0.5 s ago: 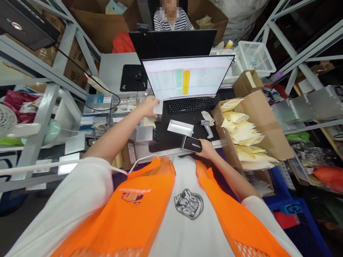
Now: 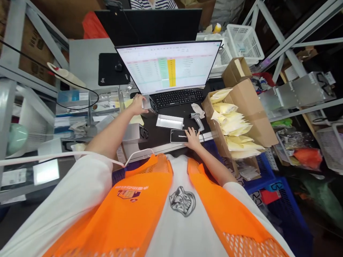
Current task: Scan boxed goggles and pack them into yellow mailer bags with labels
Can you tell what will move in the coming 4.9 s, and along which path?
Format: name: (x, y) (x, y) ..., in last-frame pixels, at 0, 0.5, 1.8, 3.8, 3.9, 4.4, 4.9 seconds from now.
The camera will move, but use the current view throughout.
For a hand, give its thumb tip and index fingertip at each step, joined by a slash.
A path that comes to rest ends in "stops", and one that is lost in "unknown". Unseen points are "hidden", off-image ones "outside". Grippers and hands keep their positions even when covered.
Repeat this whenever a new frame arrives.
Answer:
silver box sleeve with goggles print: (148, 105) (147, 106) (141, 106) stops
black goggles case: (181, 136) (183, 135) (182, 128) (155, 142) stops
left hand: (150, 113)/(146, 100) (149, 114)/(148, 101) (182, 137)/(175, 119) (160, 147)/(156, 135) stops
right hand: (185, 142)/(186, 130) (190, 136)/(195, 132) (184, 126)/(184, 119) (187, 134)/(187, 132) (191, 131)/(191, 130) (183, 115)/(183, 116) (160, 121)/(163, 118)

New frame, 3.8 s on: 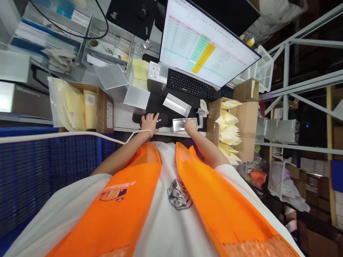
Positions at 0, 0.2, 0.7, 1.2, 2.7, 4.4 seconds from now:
silver inner box tray: (177, 105) (177, 105) (177, 105) (174, 103) (184, 111) hidden
black goggles case: (154, 120) (154, 120) (153, 121) (154, 120) (183, 108) hidden
left hand: (157, 128)/(158, 114) (157, 128)/(158, 114) (157, 128)/(158, 114) (157, 129)/(158, 115) (177, 112)/(187, 102) unknown
right hand: (188, 126)/(187, 124) (194, 125)/(193, 124) (195, 107)/(194, 108) (169, 102)/(172, 101) (202, 143)/(199, 142) (203, 135)/(200, 132)

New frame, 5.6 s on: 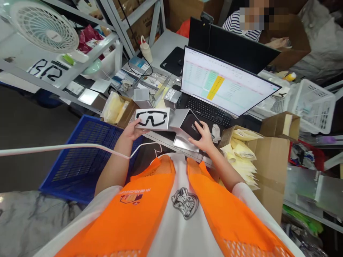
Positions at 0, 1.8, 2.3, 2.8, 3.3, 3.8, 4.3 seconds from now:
silver box sleeve with goggles print: (173, 98) (173, 98) (173, 98) (173, 98) (181, 111) (170, 123) (171, 127)
silver box sleeve with goggles print: (152, 119) (155, 126) (142, 118) stops
silver inner box tray: (185, 143) (185, 143) (185, 143) (187, 142) (210, 142) (208, 144) (208, 147)
silver inner box tray: (186, 123) (173, 140) hidden hidden hidden hidden hidden
left hand: (141, 119)/(143, 118) (147, 122)/(153, 120) (148, 125)/(145, 113) (164, 107)/(161, 98) (169, 103)/(173, 101) (156, 118)/(162, 117) (156, 125)/(161, 122)
right hand: (188, 138)/(193, 121) (175, 132)/(185, 126) (195, 155)/(198, 154) (196, 151)/(196, 151) (207, 156)/(209, 152) (213, 157)/(211, 152) (218, 157)/(215, 151)

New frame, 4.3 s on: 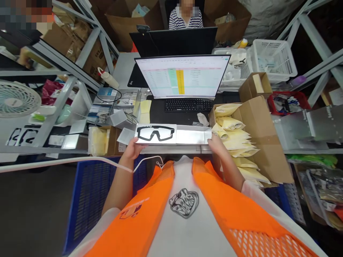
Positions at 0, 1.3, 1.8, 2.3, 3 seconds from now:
silver box sleeve with goggles print: (156, 133) (166, 130) stops
silver box sleeve with goggles print: (126, 137) (126, 137) (131, 136) stops
left hand: (139, 137)/(144, 133) (168, 131)/(162, 127) (137, 144)/(124, 134) (139, 139)/(129, 135) (162, 144)/(162, 137)
right hand: (209, 140)/(205, 136) (194, 147)/(192, 147) (188, 149)/(188, 148) (182, 151)/(183, 148) (177, 156)/(180, 153)

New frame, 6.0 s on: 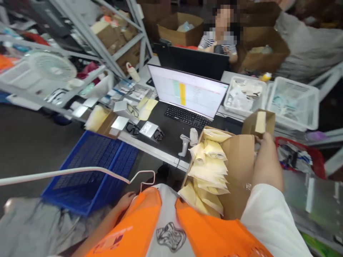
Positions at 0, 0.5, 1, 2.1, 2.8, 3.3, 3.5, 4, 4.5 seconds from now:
small cardboard box of yellow mailers: hidden hidden (163, 149) (138, 153) (148, 152) (145, 152) (141, 151) (135, 150) (139, 152)

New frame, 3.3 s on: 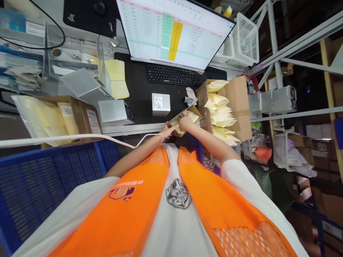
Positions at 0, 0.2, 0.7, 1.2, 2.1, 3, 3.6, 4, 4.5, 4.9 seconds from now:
left hand: (179, 125)/(168, 121) (178, 125)/(168, 121) (176, 128)/(176, 122) (175, 126)/(177, 119) (183, 121)/(184, 118) (182, 123)/(181, 122) (185, 125)/(183, 127) (187, 128)/(185, 122) (183, 122)/(184, 123) (184, 130)/(182, 120)
right hand: (179, 125)/(179, 120) (185, 125)/(182, 119) (189, 116)/(189, 115) (187, 113)/(186, 112) (192, 120)/(190, 118) (197, 119)/(193, 114) (196, 118)/(191, 108) (199, 120)/(193, 114) (201, 123)/(196, 123) (200, 124)/(195, 124)

